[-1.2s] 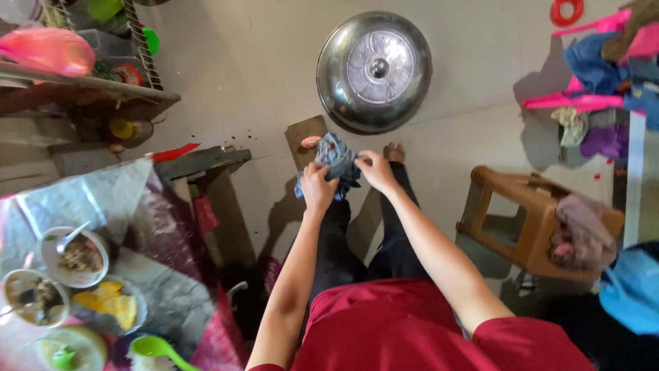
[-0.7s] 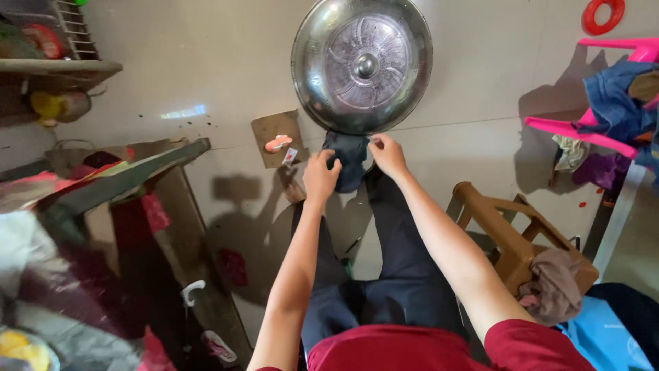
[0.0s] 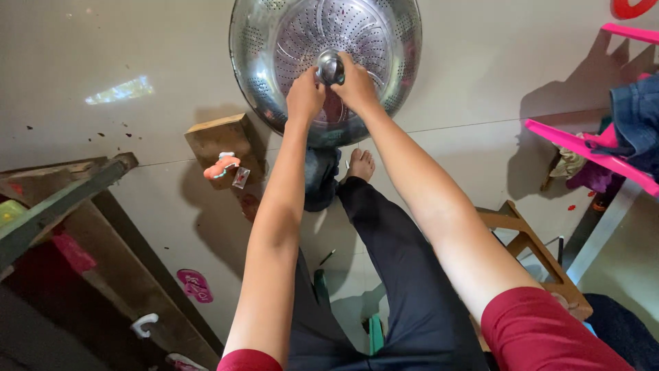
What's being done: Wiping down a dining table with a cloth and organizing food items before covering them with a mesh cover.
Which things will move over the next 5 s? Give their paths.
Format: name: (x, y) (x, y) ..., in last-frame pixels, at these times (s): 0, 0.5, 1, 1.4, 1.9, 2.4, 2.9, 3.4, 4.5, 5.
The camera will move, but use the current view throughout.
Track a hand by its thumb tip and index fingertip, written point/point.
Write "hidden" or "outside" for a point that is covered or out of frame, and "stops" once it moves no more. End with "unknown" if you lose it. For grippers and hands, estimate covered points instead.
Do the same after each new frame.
perforated steel food cover: (327, 60) (324, 71) (302, 128) (302, 251) outside hidden hidden hidden hidden hidden
left hand: (321, 83)/(317, 68) (317, 93)/(320, 80) (294, 152)/(294, 131) (289, 276)/(272, 247) outside unknown
right hand: (333, 86)/(340, 55) (322, 96)/(334, 72) (300, 151)/(308, 123) (290, 278)/(286, 242) outside unknown

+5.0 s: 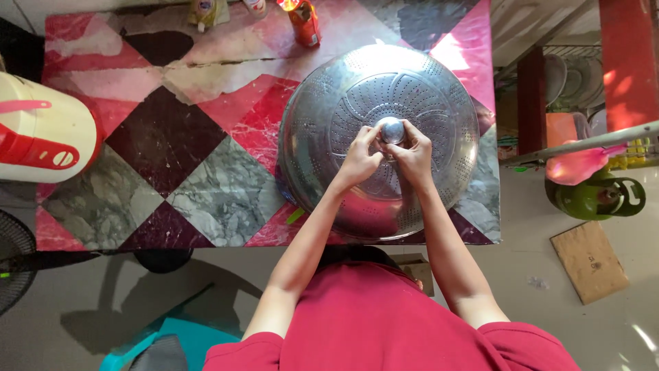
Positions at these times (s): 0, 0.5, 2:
perforated steel food cover: (381, 140) (377, 125) (355, 108)
left hand: (379, 153)/(383, 123) (367, 136)/(371, 106) (276, 166)/(277, 160)
right hand: (386, 144)/(390, 125) (367, 123)/(384, 105) (355, 103)/(370, 89)

